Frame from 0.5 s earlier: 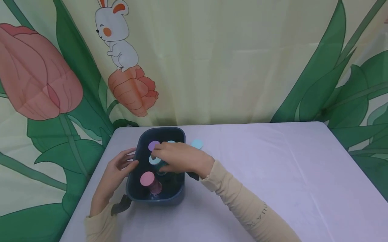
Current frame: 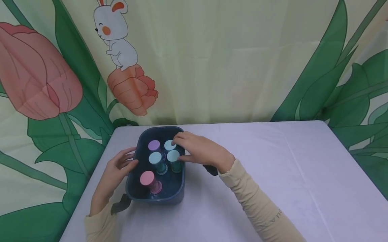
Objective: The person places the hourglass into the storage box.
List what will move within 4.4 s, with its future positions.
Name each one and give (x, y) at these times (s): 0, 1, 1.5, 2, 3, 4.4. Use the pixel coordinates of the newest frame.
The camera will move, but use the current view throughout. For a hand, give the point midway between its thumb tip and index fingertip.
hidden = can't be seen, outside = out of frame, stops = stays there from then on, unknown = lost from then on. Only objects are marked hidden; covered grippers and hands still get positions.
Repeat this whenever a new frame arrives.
light blue hourglass: (197, 149) (197, 149) (197, 149) (197, 150) (197, 144) (184, 142)
right hand: (178, 154) (194, 146) (195, 147) (197, 147) (197, 142) (183, 140)

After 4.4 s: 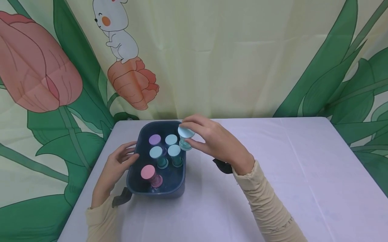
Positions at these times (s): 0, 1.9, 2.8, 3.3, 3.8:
light blue hourglass: (186, 137) (170, 159) (169, 168) stops
right hand: (185, 135) (167, 158) (167, 168) stops

